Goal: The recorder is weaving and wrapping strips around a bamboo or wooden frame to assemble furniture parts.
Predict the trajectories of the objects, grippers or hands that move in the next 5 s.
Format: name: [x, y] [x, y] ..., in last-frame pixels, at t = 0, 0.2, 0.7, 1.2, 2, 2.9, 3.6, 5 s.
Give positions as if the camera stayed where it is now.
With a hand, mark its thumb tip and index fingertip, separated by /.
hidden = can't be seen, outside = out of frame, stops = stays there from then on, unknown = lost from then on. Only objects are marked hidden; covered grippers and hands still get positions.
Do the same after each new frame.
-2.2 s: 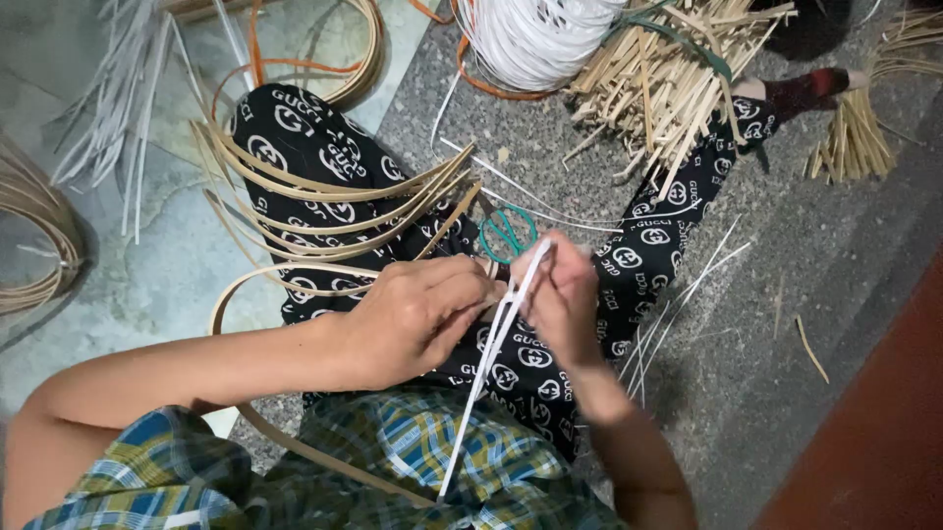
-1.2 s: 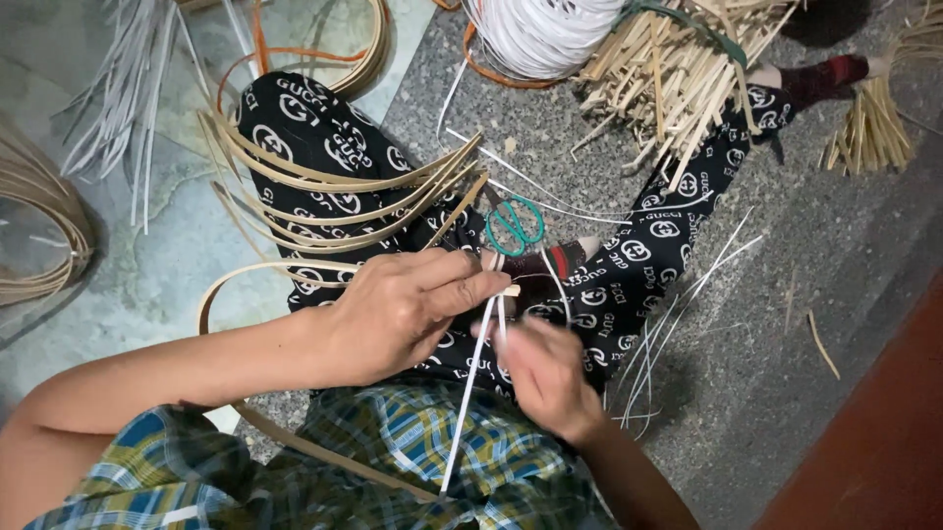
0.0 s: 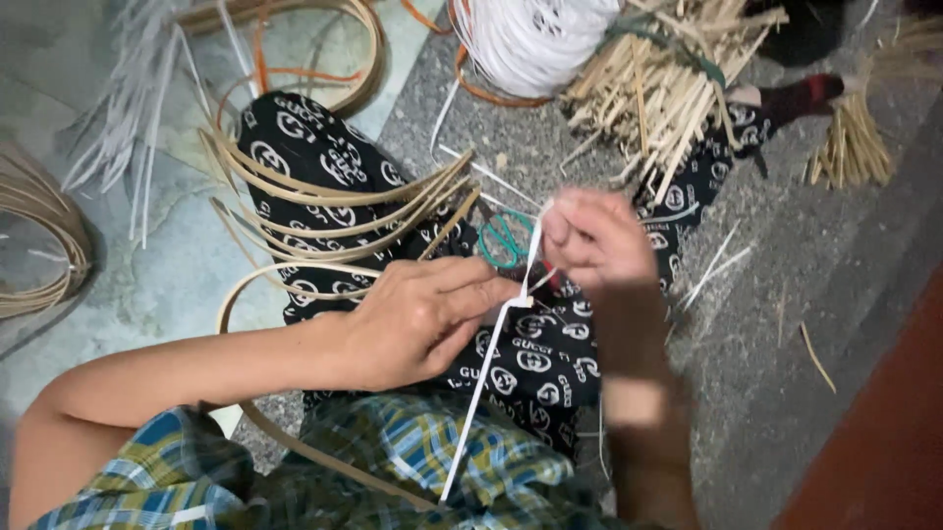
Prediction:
U-shaped bamboo frame with white-wrapped crossbar: [273, 424] [272, 422] [290, 426] [288, 402] [292, 386] [284, 380] [351, 367] [296, 431]
long white binding strip: [535, 243] [507, 343] [535, 238] [531, 281] [569, 245] [554, 223] [588, 137] [505, 145]
left hand: [476, 317]/[517, 290] [463, 307]/[506, 278] [508, 228]/[526, 218] [507, 234]/[527, 218] [507, 198]/[527, 180] [527, 227]/[552, 216] [522, 215]/[542, 206] [533, 311]/[557, 312]
right hand: [568, 226]/[564, 239] [536, 289]/[539, 309] [532, 248]/[538, 218] [539, 242]/[535, 225] [609, 257]/[601, 256] [557, 232]/[563, 224] [792, 242]/[713, 191] [527, 230]/[536, 219]

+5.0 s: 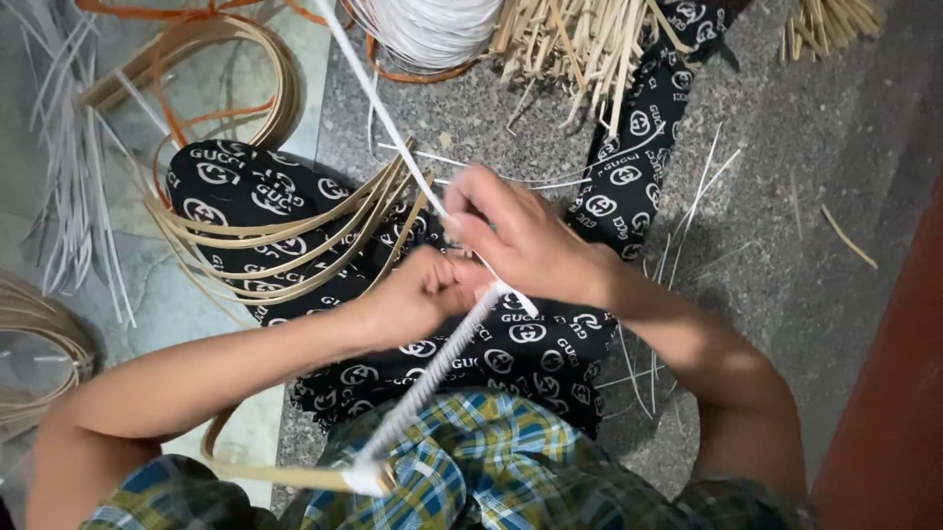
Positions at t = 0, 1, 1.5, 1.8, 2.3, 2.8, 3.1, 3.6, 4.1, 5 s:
U-shaped bamboo frame with white-wrapped crossbar: [280, 471] [277, 51] outside [258, 9] [281, 31] [234, 81] [142, 108] [111, 132] hidden hidden
teal-handled scissors: [439, 254] [439, 254] [439, 254] [457, 237] [532, 226] [458, 263] [460, 250] [475, 214] [472, 215] [475, 235]
curved bamboo strip: hidden hidden hidden hidden hidden hidden hidden hidden [224, 244] [390, 124]
long white binding strip: [405, 147] [574, 191] [520, 178] [489, 170] [439, 157] [518, 212] [515, 68] stops
left hand: [490, 297]/[515, 293] [419, 78]/[442, 51] outside [321, 75]/[309, 17] [353, 153]/[355, 123] [419, 221]/[417, 187] [298, 149]/[308, 128] [158, 143]/[135, 123] [332, 206]/[330, 202] [436, 210]/[467, 164]
right hand: [452, 222]/[457, 209] [603, 192]/[613, 199] [521, 196]/[513, 195] [470, 249]/[478, 226] [528, 237]/[544, 231] [448, 266]/[448, 241] [462, 252]/[456, 249] [488, 223]/[501, 203] [504, 227]/[504, 215] [571, 190]/[577, 179]

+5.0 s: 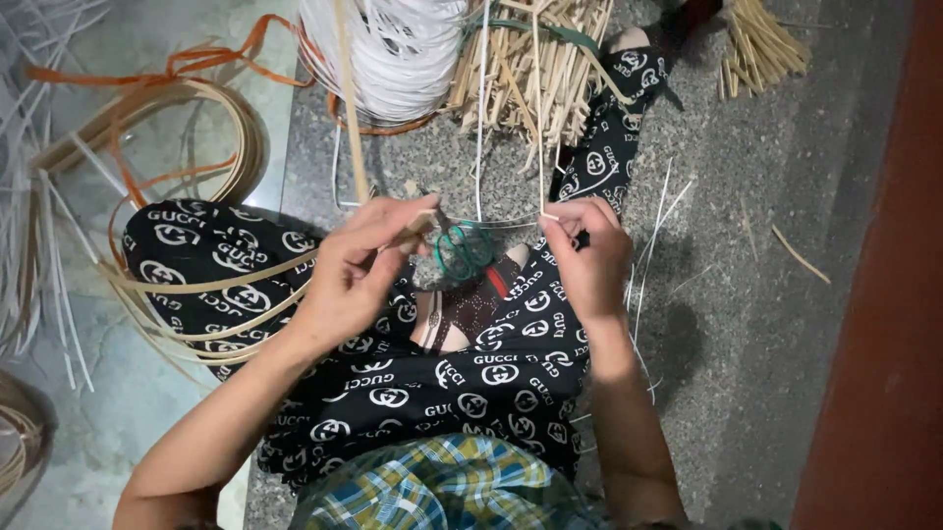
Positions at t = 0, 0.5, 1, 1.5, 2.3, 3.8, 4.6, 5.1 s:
curved bamboo strip: [358, 169] [268, 223] [287, 233] [288, 231] [172, 243] [193, 215] [79, 134] [295, 228]
short straight bamboo stick: [539, 118] [416, 199] [411, 173] [410, 169] [416, 255] [352, 254] [396, 290] [417, 306]
long white binding strip: [482, 103] [482, 103] [482, 103] [482, 103] [482, 103] [728, 149] [474, 257] [505, 273]
left hand: [407, 249]/[436, 204] [432, 274]/[439, 249] [421, 274]/[428, 245] [427, 280]/[433, 254] [397, 273]/[398, 263] [410, 262]/[417, 248] [227, 172]/[223, 160] [489, 331]/[490, 332]
right hand: [544, 219]/[550, 208] [482, 251]/[483, 233] [461, 260]/[454, 244] [458, 263]/[456, 247] [452, 243]/[443, 240] [655, 236]/[649, 234] [676, 386]/[676, 386] [576, 273]/[552, 279]

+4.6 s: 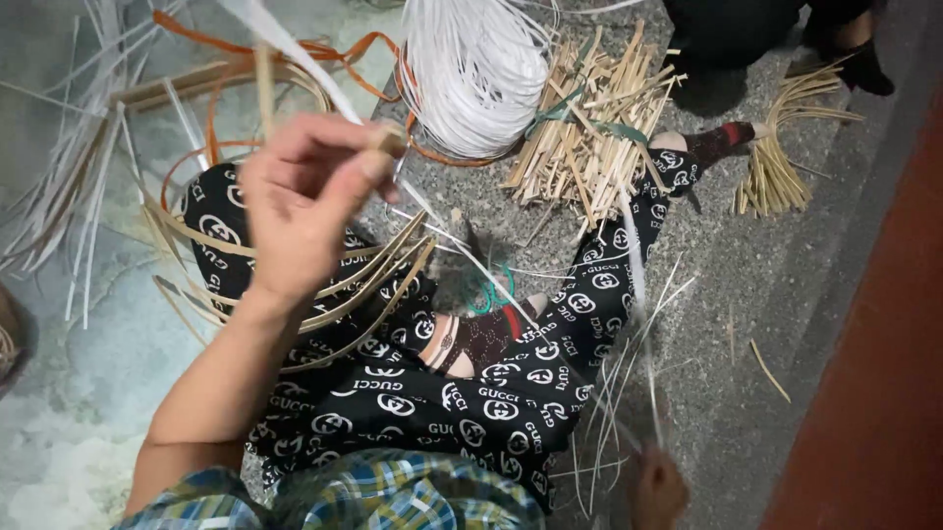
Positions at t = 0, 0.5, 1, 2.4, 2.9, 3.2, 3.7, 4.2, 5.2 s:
curved bamboo strip: [267, 96] [374, 220] [357, 230] [337, 230] [347, 236] [306, 217] [300, 221] [294, 218] [247, 218]
short straight bamboo stick: [455, 297] [463, 318] [446, 324] [442, 273] [442, 271] [426, 271] [418, 284] [417, 274] [383, 276]
long white binding strip: [501, 287] [541, 307] [527, 271] [526, 325] [531, 292] [523, 339] [524, 353] [532, 373] [504, 288]
left hand: [369, 158]/[367, 147] [525, 355]/[525, 356] [504, 376]/[512, 369] [480, 284]/[496, 265] [481, 281]/[493, 266] [472, 284]/[492, 268] [467, 298]/[484, 285] [459, 284]/[481, 267] [454, 295]/[477, 276]
right hand: [650, 453]/[648, 453] [594, 322]/[569, 324] [568, 253]/[532, 255] [525, 281]/[527, 277] [506, 278]/[510, 270] [506, 280]/[507, 270] [501, 280]/[494, 279] [495, 289]/[492, 280] [490, 284]/[500, 277]

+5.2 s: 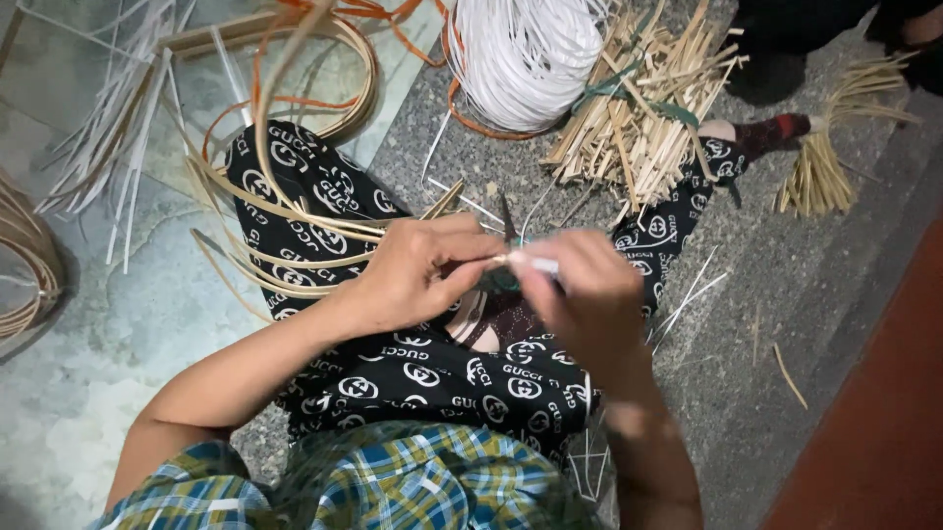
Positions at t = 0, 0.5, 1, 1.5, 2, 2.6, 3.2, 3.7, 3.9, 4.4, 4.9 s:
curved bamboo strip: [268, 169] [290, 184] [285, 182] [290, 178] [269, 160] [256, 154] [321, 177] [625, 300] [396, 233] [410, 194] [420, 103]
short straight bamboo stick: [405, 243] [402, 247] [399, 239] [399, 248] [401, 226] [396, 228] [393, 232] [469, 312] [539, 309] [586, 369] [414, 8]
long white binding strip: [542, 265] [502, 265] [494, 272] [508, 268] [521, 284] [531, 272] [538, 293] [515, 271] [553, 297] [598, 357] [625, 220]
left hand: [478, 268]/[503, 250] [486, 273]/[479, 267] [476, 259]/[485, 254] [471, 289]/[492, 275] [483, 273]/[512, 252] [488, 274]/[502, 261] [526, 302]/[539, 272] [453, 301]/[467, 279] [471, 320]/[492, 297] [478, 363]/[526, 337] [259, 96]/[264, 72]
right hand: [518, 259]/[528, 253] [514, 267]/[516, 260] [489, 279]/[494, 296] [514, 230]/[498, 251] [524, 301]/[502, 298] [550, 283]/[524, 304] [477, 277]/[481, 263] [485, 267]/[487, 251] [554, 307]/[559, 292] [654, 408]/[640, 380] [910, 353]/[904, 346]

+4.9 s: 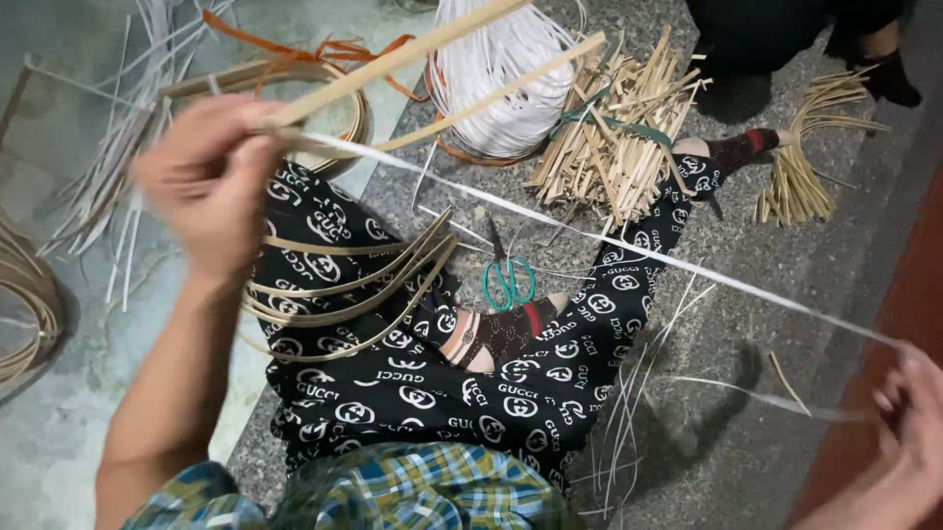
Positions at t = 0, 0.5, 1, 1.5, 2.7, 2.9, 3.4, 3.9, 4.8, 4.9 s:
curved bamboo strip: [413, 137] [476, 149] [486, 154] [438, 158] [466, 177] [462, 175] [499, 186] [477, 175] [496, 181] [494, 177]
short straight bamboo stick: [405, 54] [547, 136] [548, 149] [594, 227] [601, 237] [542, 226] [568, 185] [610, 247] [606, 217] [618, 237]
long white binding strip: [619, 243] [514, 216] [488, 257] [483, 204] [494, 206] [509, 201] [488, 250] [505, 215] [499, 230] [496, 227]
left hand: [266, 134]/[271, 113] [437, 218]/[444, 195] [448, 243]/[457, 221] [450, 244]/[450, 215] [465, 251]/[468, 221] [456, 244]/[465, 224] [468, 248]/[472, 229] [466, 256]/[482, 222] [475, 261]/[486, 238] [474, 260]/[486, 239]
right hand: [908, 367]/[901, 361] [559, 240]/[566, 203] [485, 265]/[480, 253] [473, 206]/[480, 203] [486, 208]/[491, 201] [565, 189]/[561, 177] [496, 272]/[480, 264] [496, 212]/[500, 206] [504, 224]/[509, 216] [501, 220]/[506, 215]

